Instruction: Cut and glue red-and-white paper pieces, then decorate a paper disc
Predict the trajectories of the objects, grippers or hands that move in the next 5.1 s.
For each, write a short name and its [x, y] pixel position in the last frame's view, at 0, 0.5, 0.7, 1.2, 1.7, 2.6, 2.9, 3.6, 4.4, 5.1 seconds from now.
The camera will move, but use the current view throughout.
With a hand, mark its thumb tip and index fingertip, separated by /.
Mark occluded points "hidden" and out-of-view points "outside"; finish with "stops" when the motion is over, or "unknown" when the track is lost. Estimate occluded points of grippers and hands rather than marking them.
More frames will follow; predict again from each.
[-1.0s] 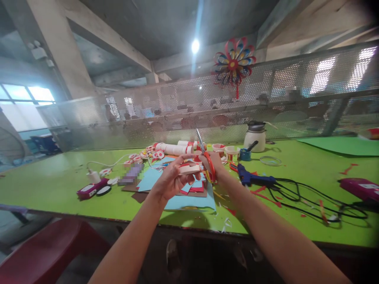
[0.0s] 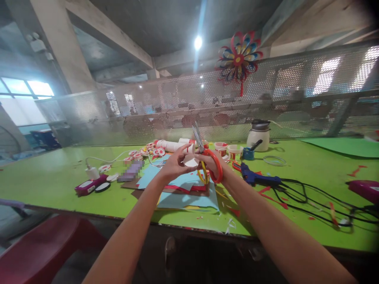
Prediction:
large scissors with red and yellow handles: [205, 156] [204, 159] [203, 159] [206, 156] [205, 159] [202, 161] [202, 162] [202, 165] [202, 167] [197, 167]
small red-and-white paper disc: [191, 162] [191, 160] [190, 160] [187, 159] [187, 160] [176, 155] [175, 155] [175, 156] [173, 157] [168, 157]
left hand: [196, 169]/[192, 144] [191, 165]/[190, 151] [190, 164]/[192, 157] [188, 161]/[187, 154] [193, 166]/[187, 154] [170, 152]/[176, 152] [169, 153]/[174, 152] [168, 152]/[173, 153] [168, 154]/[171, 156] [164, 154]/[168, 158]
right hand: [192, 155]/[197, 156] [193, 157]/[195, 159] [191, 159]/[193, 162] [195, 158]/[199, 161] [198, 160]/[201, 162] [194, 164]/[196, 165] unknown

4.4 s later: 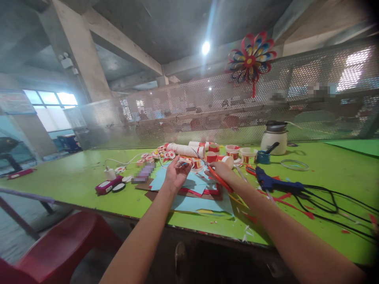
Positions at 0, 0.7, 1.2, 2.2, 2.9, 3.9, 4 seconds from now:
large scissors with red and yellow handles: [213, 170] [209, 170] [213, 182] [214, 183] [219, 175] [219, 179] [218, 180]
right hand: [205, 171]/[206, 167] [199, 172]/[205, 169] [206, 184]/[210, 178] [206, 185]/[210, 177] [213, 174]/[215, 174] [215, 180]/[217, 177] [215, 182]/[217, 178]

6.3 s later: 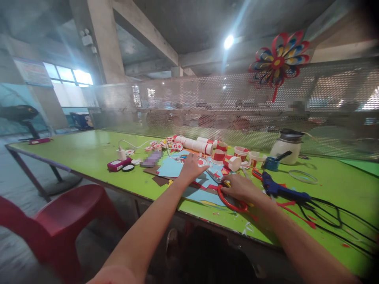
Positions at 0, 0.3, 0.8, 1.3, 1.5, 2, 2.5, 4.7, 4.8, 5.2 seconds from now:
small red-and-white paper disc: [201, 163] [200, 165] [183, 158] [190, 149] hidden hidden hidden [187, 151] stops
red-and-white paper cup: hidden hidden hidden hidden hidden hidden hidden hidden [227, 136] [217, 135]
left hand: [207, 167]/[200, 157] [205, 168]/[198, 162] [187, 163]/[184, 157] [191, 150]/[189, 147] [194, 148]/[192, 145] [198, 144]/[197, 143] [202, 147]/[202, 148] [216, 154]/[220, 149] [215, 154]/[219, 150] [209, 146]/[211, 149]

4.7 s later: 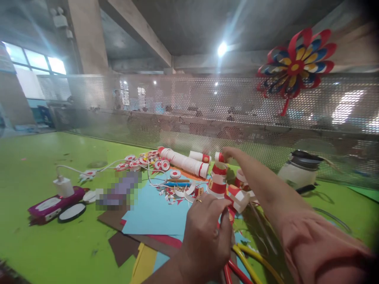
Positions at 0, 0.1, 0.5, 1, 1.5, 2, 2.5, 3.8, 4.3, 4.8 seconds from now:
large scissors with red and yellow handles: [231, 254] [231, 254] [231, 254] [231, 254] [229, 248] [229, 238] [250, 217] [258, 231] [279, 222] [266, 227]
red-and-white paper cup: hidden [226, 154] [221, 164] [215, 205] [208, 192] [209, 193] [200, 184] [236, 239] [249, 238] [240, 241]
left hand: [226, 215]/[235, 207] [224, 214]/[233, 207] [211, 189]/[213, 190] [213, 194]/[224, 193] [202, 190]/[208, 185] [213, 202]/[202, 178] [203, 192]/[191, 173] [246, 246]/[241, 217] [254, 265]/[258, 226] [247, 242]/[240, 215]

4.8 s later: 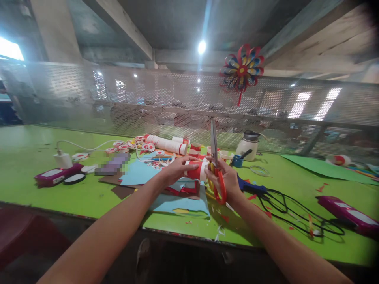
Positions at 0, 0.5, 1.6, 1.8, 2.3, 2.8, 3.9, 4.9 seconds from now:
large scissors with red and yellow handles: [216, 167] [215, 168] [220, 164] [223, 162] [219, 162] [209, 174] [202, 178] [203, 176]
red-and-white paper cup: [197, 169] [196, 168] [199, 161] [201, 158] [195, 154] [170, 139] [176, 144] [178, 145]
left hand: [199, 167]/[200, 161] [200, 165]/[200, 162] [202, 161]/[197, 150] [201, 160]/[199, 150] [198, 157]/[198, 146] [166, 135]/[172, 134] [173, 141]/[180, 140] [176, 142]/[184, 141]
right hand: [205, 171]/[205, 160] [205, 171]/[205, 162] [209, 164]/[210, 156] [211, 161]/[212, 154] [208, 161]/[209, 154] [204, 167]/[204, 183] [198, 174]/[200, 187] [197, 175]/[198, 186]

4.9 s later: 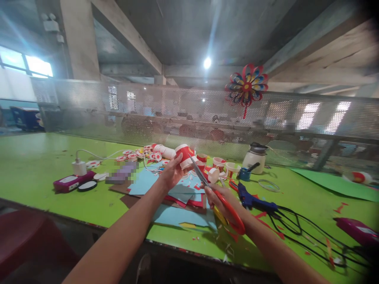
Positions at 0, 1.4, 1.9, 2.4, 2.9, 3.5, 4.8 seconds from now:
red-and-white paper cup: [186, 156] [187, 156] [186, 156] [188, 158] [188, 159] [191, 161] [194, 164]
left hand: [184, 154]/[192, 152] [184, 154]/[192, 153] [184, 154]/[191, 153] [187, 157]/[194, 153] [188, 157]/[195, 153] [189, 158]/[196, 155] [193, 159]/[200, 155]

